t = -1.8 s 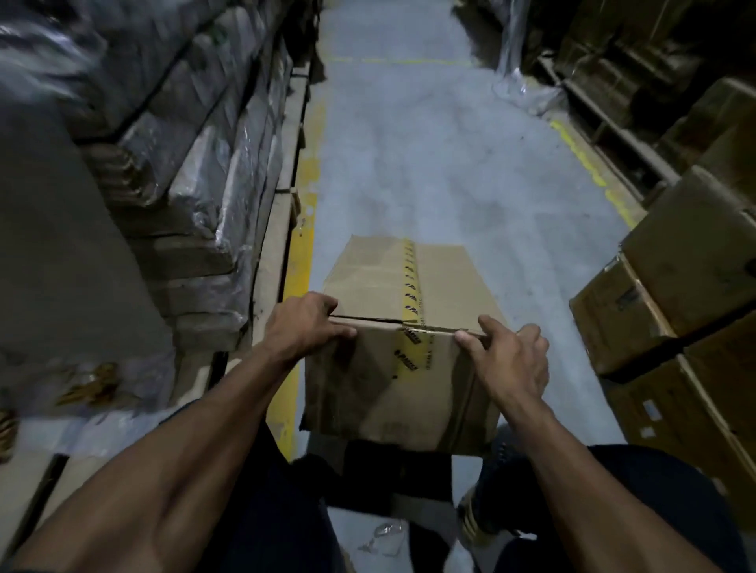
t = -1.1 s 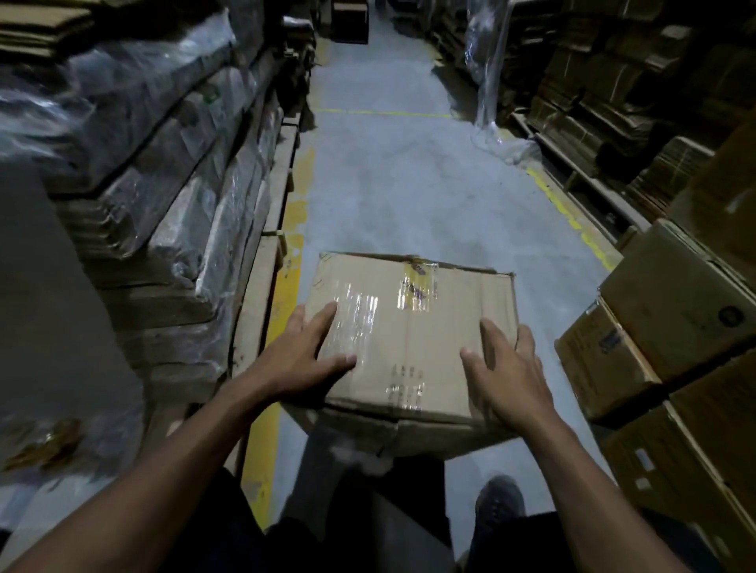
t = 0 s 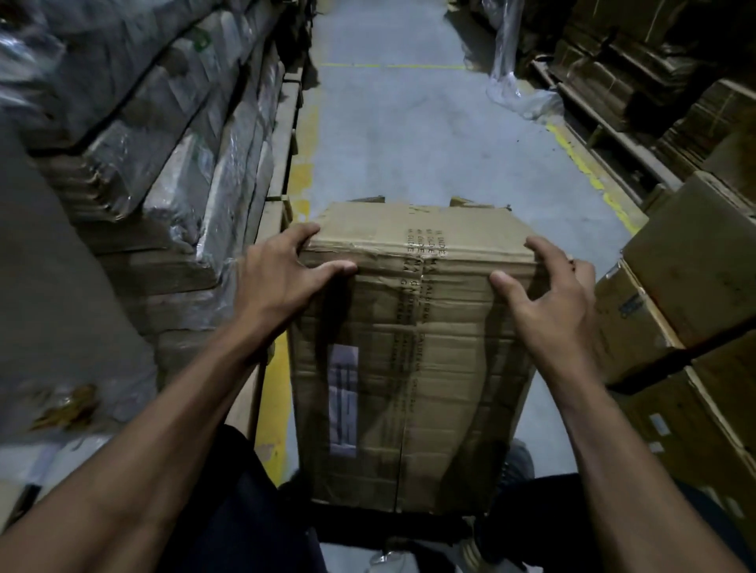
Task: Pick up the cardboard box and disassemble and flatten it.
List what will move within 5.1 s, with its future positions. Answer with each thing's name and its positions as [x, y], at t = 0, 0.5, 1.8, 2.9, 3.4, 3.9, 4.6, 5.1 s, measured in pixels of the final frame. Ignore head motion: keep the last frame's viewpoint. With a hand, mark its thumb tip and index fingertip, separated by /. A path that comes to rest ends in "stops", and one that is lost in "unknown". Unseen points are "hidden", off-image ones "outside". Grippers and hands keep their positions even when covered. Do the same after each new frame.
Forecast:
tan cardboard box with yellow tape: [413, 354] [420, 331] [393, 359] [407, 334] [385, 332] [401, 340] stops
left hand: [356, 260]/[318, 219] [350, 297]/[320, 285] [349, 371]/[306, 370] [406, 377]/[396, 367] [344, 333]/[333, 324] [327, 371]/[310, 360] [326, 367]/[314, 382] [330, 367]/[318, 378]
right hand: [498, 270]/[529, 234] [491, 329]/[519, 323] [439, 385]/[466, 390] [452, 377]/[481, 375] [452, 377]/[480, 377] [459, 379]/[485, 378] [390, 366]/[393, 352] [462, 332]/[481, 335]

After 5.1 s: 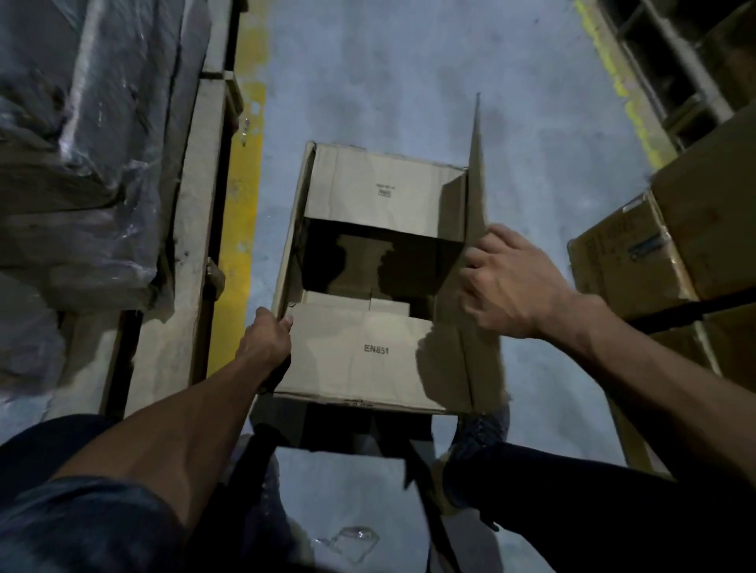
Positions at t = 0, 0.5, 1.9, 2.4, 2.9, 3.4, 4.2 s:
tan cardboard box with yellow tape: [384, 284] [392, 285] [384, 251] [369, 279] [346, 338] [354, 346] [371, 306]
left hand: [288, 315]/[273, 327] [286, 314]/[272, 326] [376, 258]/[353, 285] [364, 398]/[344, 374] [326, 483]/[320, 451] [353, 302]/[360, 326] [380, 183]/[388, 167]
right hand: [462, 287]/[483, 290] [461, 324]/[485, 336] [470, 314]/[462, 309] [462, 313]/[460, 308] [454, 398]/[460, 390] [450, 328]/[458, 326] [446, 308]/[456, 302]

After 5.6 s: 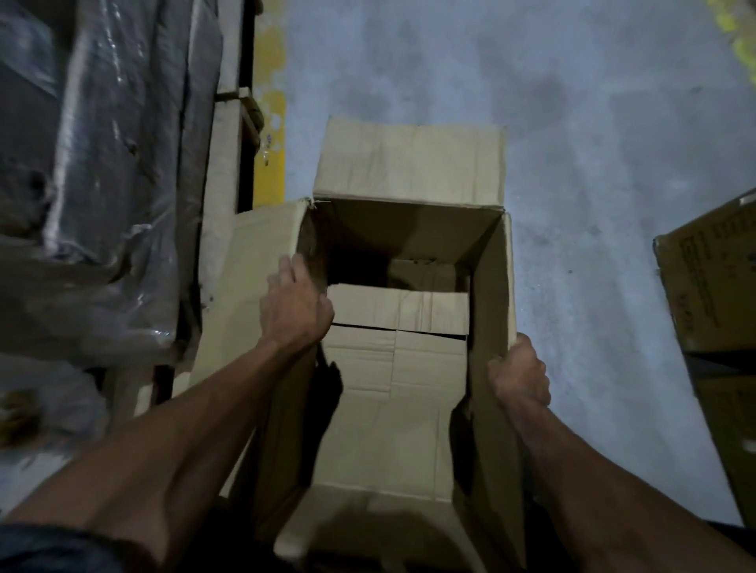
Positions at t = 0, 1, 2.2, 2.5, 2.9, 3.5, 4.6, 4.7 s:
tan cardboard box with yellow tape: [390, 354] [407, 389] [440, 260] [436, 260] [442, 264] [461, 312] [665, 483] [642, 444]
left hand: [320, 298]/[294, 260] [289, 366]/[274, 370] [476, 466]/[468, 435] [482, 485]/[437, 484] [435, 418]/[425, 387] [285, 332]/[224, 279] [512, 535]/[472, 395] outside/[537, 442]
right hand: [497, 359]/[511, 344] [543, 402]/[545, 389] [672, 351]/[670, 335] [665, 346]/[665, 322] [656, 338]/[661, 314] [663, 406]/[669, 375] outside outside

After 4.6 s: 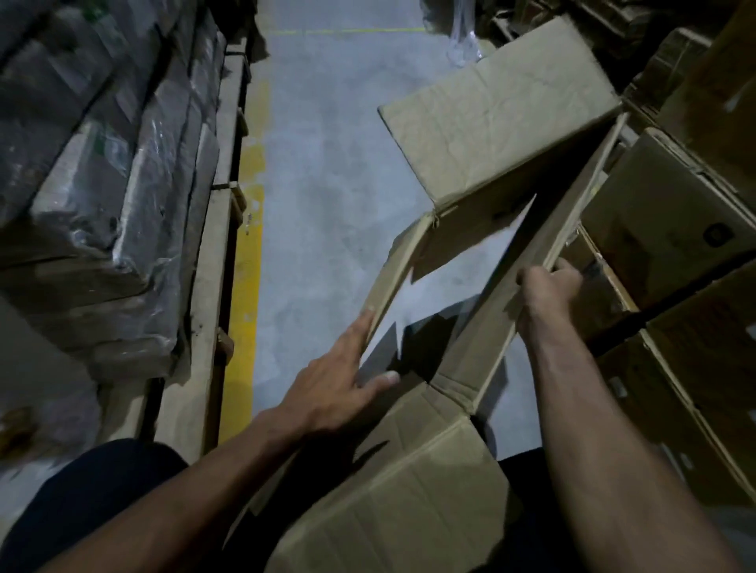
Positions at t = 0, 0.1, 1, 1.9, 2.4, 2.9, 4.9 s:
tan cardboard box with yellow tape: [472, 343] [456, 321] [458, 301] [401, 273] [355, 128] outside outside
left hand: [396, 369]/[373, 304] [431, 398]/[406, 324] [442, 407]/[399, 320] [382, 253]/[380, 262] [332, 86]/[323, 92] outside outside
right hand: [521, 273]/[526, 256] [521, 270]/[525, 256] [520, 283]/[524, 256] [433, 309]/[436, 309] [463, 254]/[483, 308] outside outside

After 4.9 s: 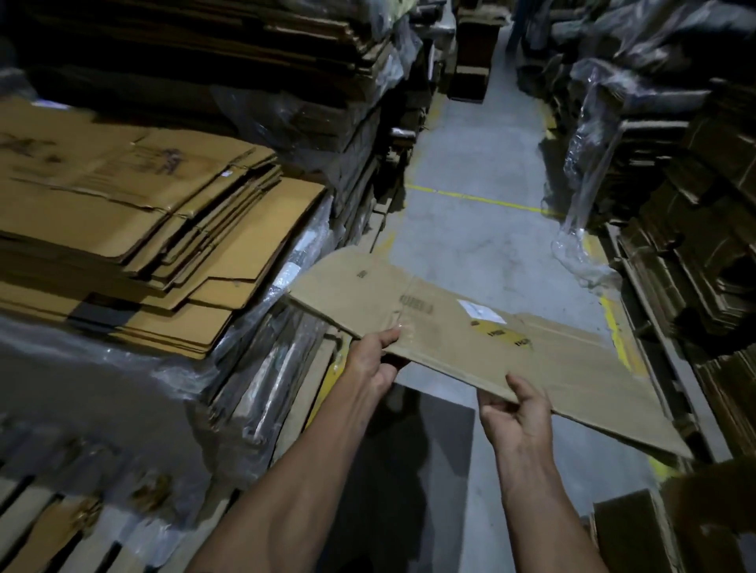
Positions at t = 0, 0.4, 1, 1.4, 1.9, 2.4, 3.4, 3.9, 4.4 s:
tan cardboard box with yellow tape: [472, 337] [483, 287] [217, 333] [207, 370] [217, 340] [219, 318] [314, 266] [261, 200] [173, 165]
left hand: [405, 337]/[408, 329] [385, 289]/[393, 280] [187, 421]/[198, 404] [218, 467]/[233, 459] [201, 479]/[220, 508] [76, 350]/[133, 361] [113, 307]/[120, 312] [85, 231]/[116, 234] [33, 224]/[18, 236]

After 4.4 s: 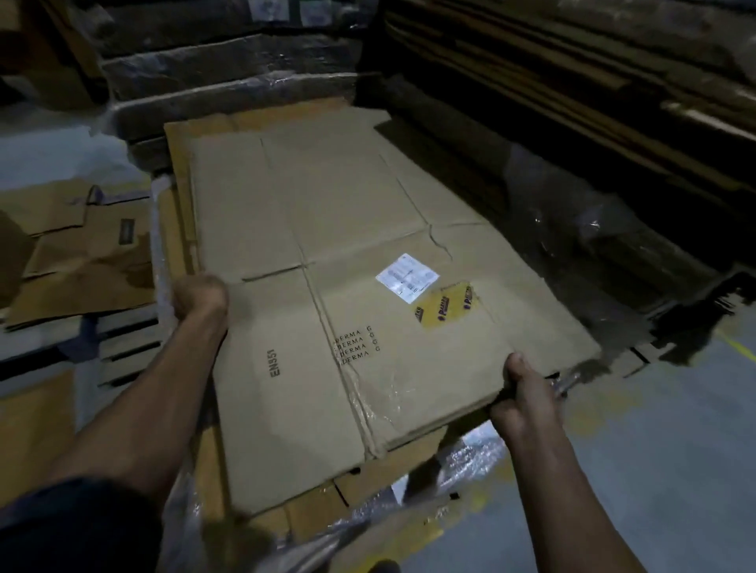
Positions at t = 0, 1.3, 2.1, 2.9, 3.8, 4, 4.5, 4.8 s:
tan cardboard box with yellow tape: [360, 284] [376, 243] [364, 222] [364, 222] hidden hidden hidden hidden
left hand: [200, 278]/[191, 277] [357, 363]/[348, 320] [382, 347]/[363, 313] [638, 547]/[614, 511] unknown
right hand: [506, 357]/[494, 351] [436, 328]/[433, 306] [471, 347]/[474, 310] outside unknown

